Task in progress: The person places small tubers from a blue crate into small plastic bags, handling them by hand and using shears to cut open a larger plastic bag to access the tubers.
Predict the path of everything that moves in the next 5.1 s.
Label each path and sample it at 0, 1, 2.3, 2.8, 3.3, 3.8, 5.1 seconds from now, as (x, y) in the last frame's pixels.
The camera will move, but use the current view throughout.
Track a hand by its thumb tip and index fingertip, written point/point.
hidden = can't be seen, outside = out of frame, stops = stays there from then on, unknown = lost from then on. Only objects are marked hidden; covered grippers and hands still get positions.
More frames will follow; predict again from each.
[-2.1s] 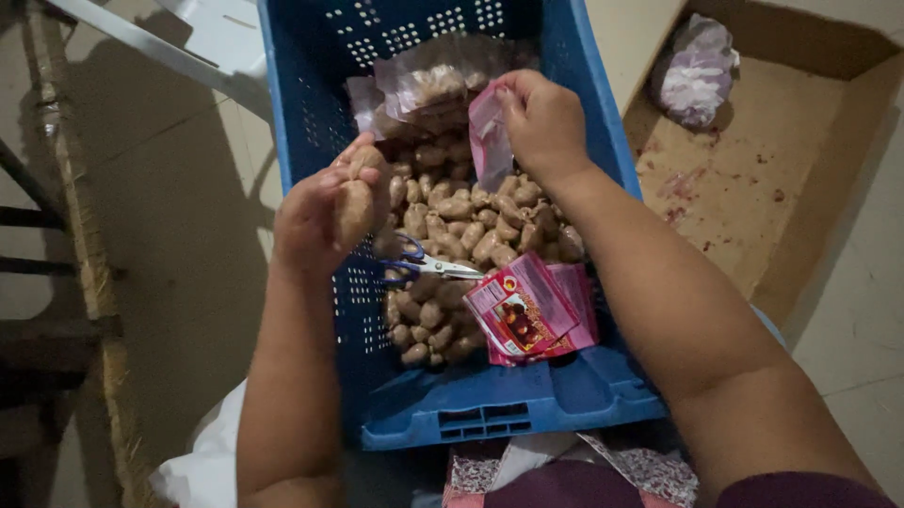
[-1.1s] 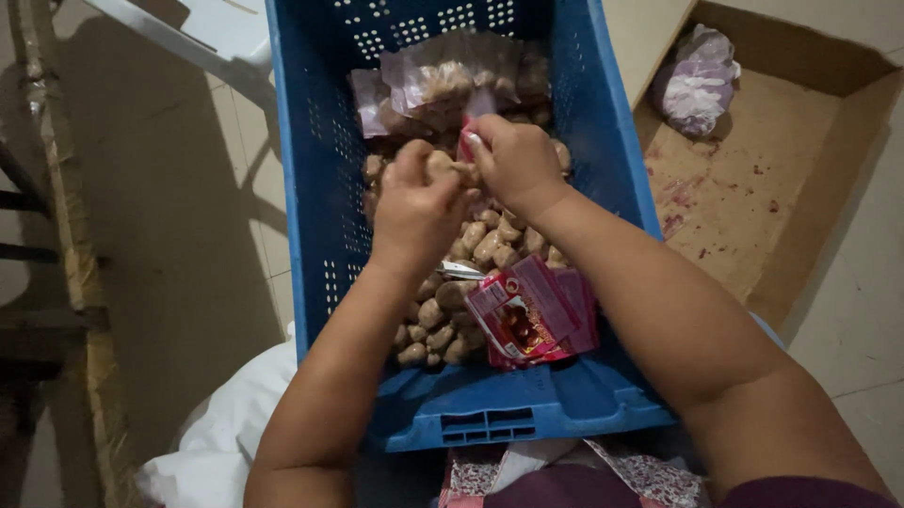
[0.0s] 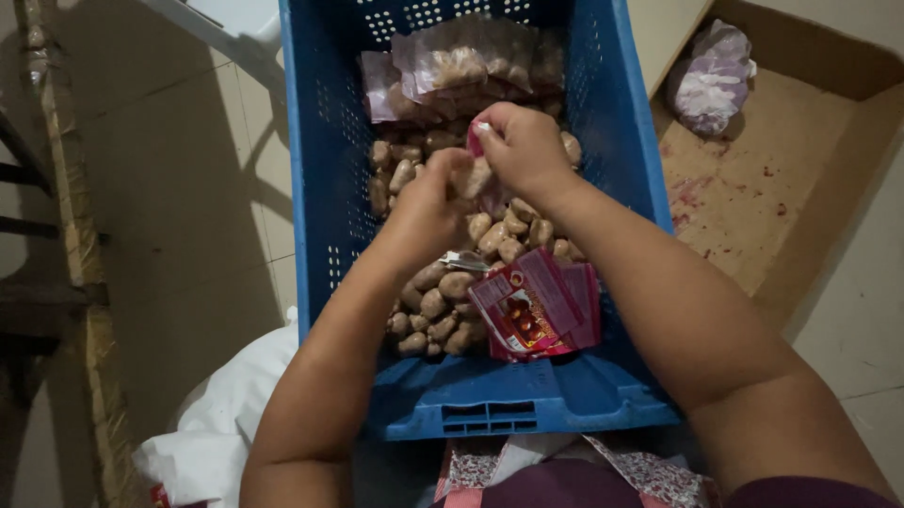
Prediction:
small clear plastic bag with pink label: (483, 158) (481, 183) (444, 128) (444, 141) (443, 162) (457, 188) (459, 190)
handful of small brown tubers: (472, 178) (463, 192) (428, 138) (424, 135) (417, 149) (421, 166) (434, 158)
left hand: (478, 213)/(475, 161) (472, 218)/(473, 151) (449, 178)/(430, 136) (430, 159)/(405, 117) (442, 164)/(399, 123) (449, 185)/(421, 134) (437, 176)/(425, 121)
right hand: (478, 127)/(471, 123) (465, 141)/(459, 146) (436, 144)/(452, 139) (446, 163)/(449, 138) (448, 141)/(438, 139) (454, 184)/(453, 168) (456, 176)/(455, 176)

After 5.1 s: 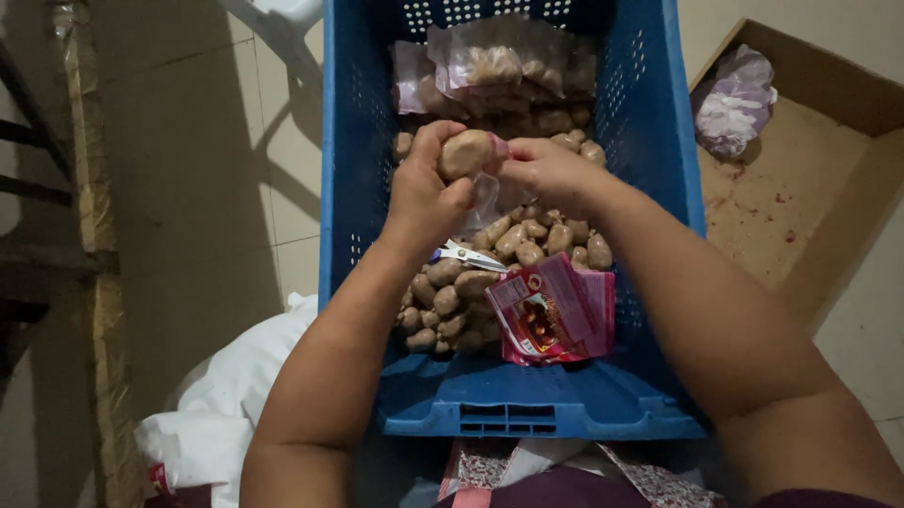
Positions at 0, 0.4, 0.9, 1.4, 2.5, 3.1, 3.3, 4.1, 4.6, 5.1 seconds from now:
small clear plastic bag with pink label: (487, 190) (489, 191) (479, 196) (475, 167) (551, 174) (514, 177) (523, 177) (528, 182) (525, 183) (512, 193)
handful of small brown tubers: (466, 155) (470, 159) (467, 160) (450, 141) (524, 162) (499, 180) (507, 173) (516, 184) (514, 186) (495, 191)
left hand: (467, 174)/(462, 117) (467, 179)/(466, 127) (460, 175)/(459, 125) (439, 152)/(410, 109) (463, 205)/(486, 148) (471, 185)/(457, 155) (459, 184)/(457, 157) (478, 207)/(480, 171) (496, 205)/(490, 157) (492, 214)/(486, 165)
right hand: (485, 175)/(484, 176) (487, 167)/(484, 167) (487, 187)/(469, 173) (493, 128)/(473, 125) (586, 111)/(556, 122) (560, 125)/(514, 135) (580, 119)/(517, 130) (571, 130)/(527, 137) (526, 154)/(506, 135) (501, 171)/(511, 161)

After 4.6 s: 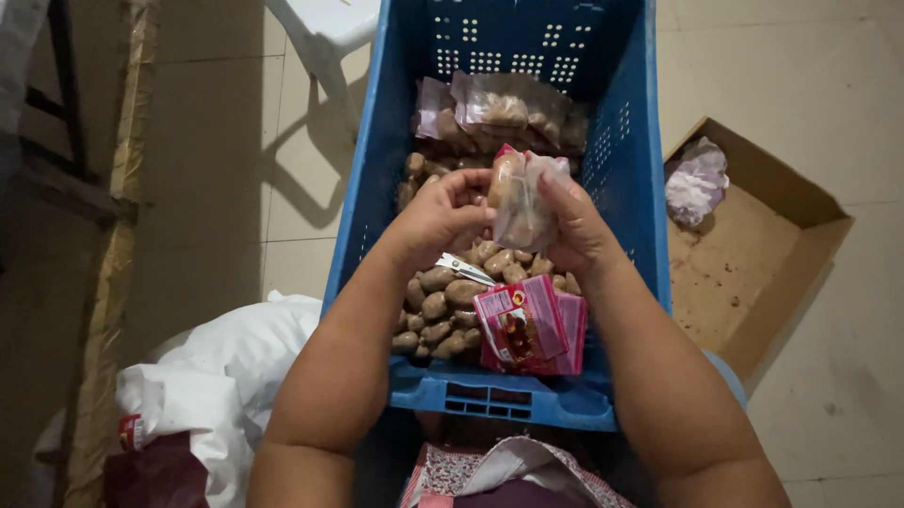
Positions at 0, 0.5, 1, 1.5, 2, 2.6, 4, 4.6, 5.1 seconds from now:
small clear plastic bag with pink label: (525, 198) (510, 210) (521, 201) (518, 205) (518, 203) (499, 203) (514, 188) (525, 199) (514, 191)
handful of small brown tubers: (516, 199) (496, 207) (503, 195) (504, 205) (507, 203) (484, 190) (501, 194) (498, 196) (502, 189)
left hand: (498, 213)/(497, 175) (489, 229)/(488, 188) (483, 200)/(485, 166) (484, 212)/(483, 188) (491, 223)/(487, 186) (473, 206)/(474, 198) (502, 204)/(487, 154) (497, 197)/(498, 171) (490, 190)/(487, 178)
right hand: (532, 170)/(517, 156) (507, 184)/(515, 180) (534, 168)/(528, 173) (528, 171)/(518, 174) (529, 165)/(532, 182) (514, 176)/(536, 172) (518, 187)/(504, 185) (504, 192)/(518, 166) (522, 186)/(526, 187)

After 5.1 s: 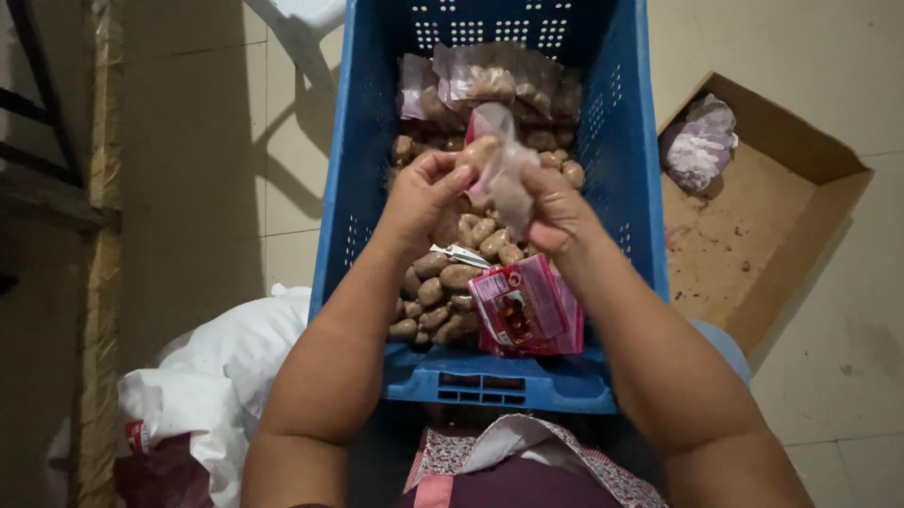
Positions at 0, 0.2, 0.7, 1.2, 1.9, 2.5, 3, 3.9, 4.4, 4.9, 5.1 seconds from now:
small clear plastic bag with pink label: (500, 167) (492, 180) (499, 176) (489, 192) (486, 184) (493, 172) (487, 177) (499, 164) (500, 159) (506, 155) (496, 159)
handful of small brown tubers: (487, 165) (482, 183) (488, 180) (488, 194) (485, 186) (491, 174) (487, 179) (497, 167) (500, 161) (505, 157) (494, 162)
left hand: (474, 167)/(472, 155) (472, 172)/(466, 160) (459, 219)/(462, 149) (447, 232)/(470, 222) (463, 206)/(463, 200) (474, 189)/(457, 186) (463, 179)/(446, 192) (464, 167)/(455, 173) (455, 161)/(449, 178) (451, 162)/(449, 184) (446, 156)/(435, 135)
right hand: (507, 161)/(512, 161) (484, 180)/(492, 157) (497, 179)/(493, 170) (489, 171)/(490, 162) (508, 147)/(489, 156) (518, 137)/(487, 146) (512, 146)/(481, 153) (510, 151)/(494, 143) (496, 176)/(503, 137) stops

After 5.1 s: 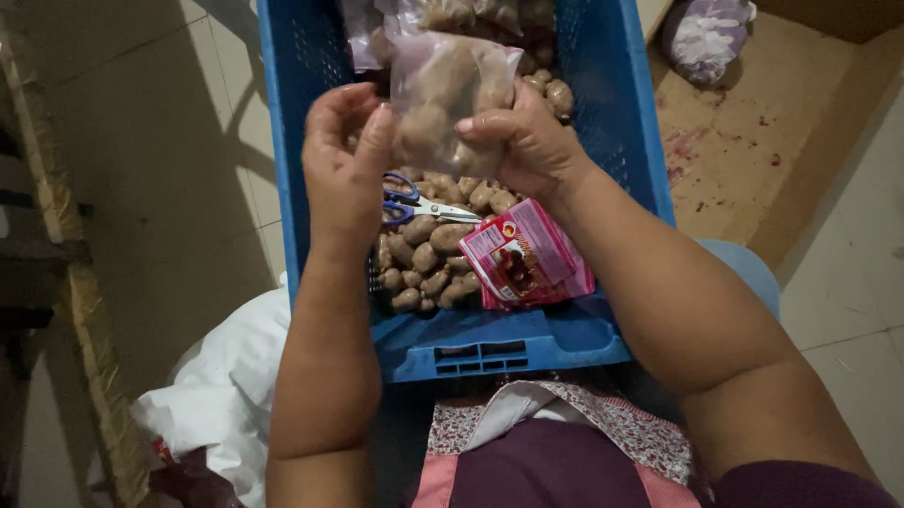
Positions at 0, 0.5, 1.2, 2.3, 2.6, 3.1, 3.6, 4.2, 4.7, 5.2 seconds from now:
small clear plastic bag with pink label: (449, 104) (433, 121) (428, 104) (432, 105) (444, 116) (454, 121) (447, 115) (450, 112) (445, 117) (452, 112)
handful of small brown tubers: (448, 109) (436, 121) (431, 98) (433, 99) (444, 109) (454, 121) (448, 118) (450, 117) (450, 123) (456, 117)
left hand: (383, 116)/(367, 92) (420, 141)/(384, 87) (423, 122)/(380, 80) (432, 124)/(385, 83) (449, 129)/(405, 97) (455, 136)/(420, 74) (417, 98)/(409, 97) (400, 137)/(366, 100) (412, 129)/(403, 110) (431, 137)/(410, 120)
right hand: (457, 128)/(458, 82) (472, 124)/(445, 64) (455, 159)/(454, 125) (456, 145)/(453, 109) (467, 143)/(471, 123) (451, 131)/(453, 111) (443, 105)/(458, 88) (466, 95)/(456, 90) (474, 81)/(442, 93) (481, 69)/(441, 83)

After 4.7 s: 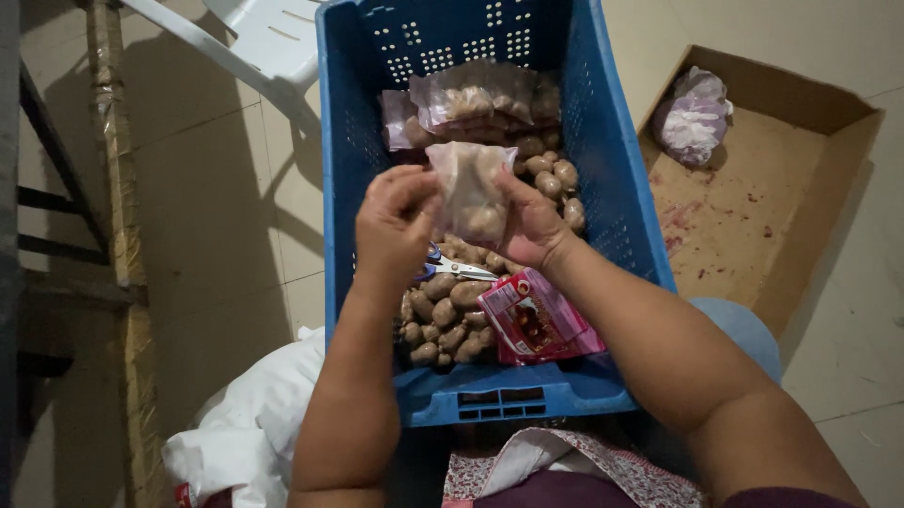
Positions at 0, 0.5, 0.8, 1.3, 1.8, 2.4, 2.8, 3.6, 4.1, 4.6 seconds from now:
small clear plastic bag with pink label: (470, 192) (475, 188) (472, 189) (474, 192) (476, 178) (483, 178) (484, 178) (480, 189) (487, 190) (488, 201)
left hand: (443, 201)/(437, 186) (458, 207)/(441, 193) (440, 202)/(427, 204) (437, 201)/(428, 212) (441, 198)/(430, 203) (440, 194)/(437, 197) (439, 191)/(437, 189) (457, 184)/(451, 182) (461, 201)/(464, 183) (458, 200)/(466, 186)
right hand: (494, 164)/(467, 173) (501, 155)/(466, 165) (498, 157)/(462, 165) (496, 168)/(464, 173) (504, 156)/(472, 161) (507, 152)/(477, 155) (506, 155)/(477, 158) (517, 137)/(456, 166) (522, 138)/(465, 166) (513, 150)/(461, 186)

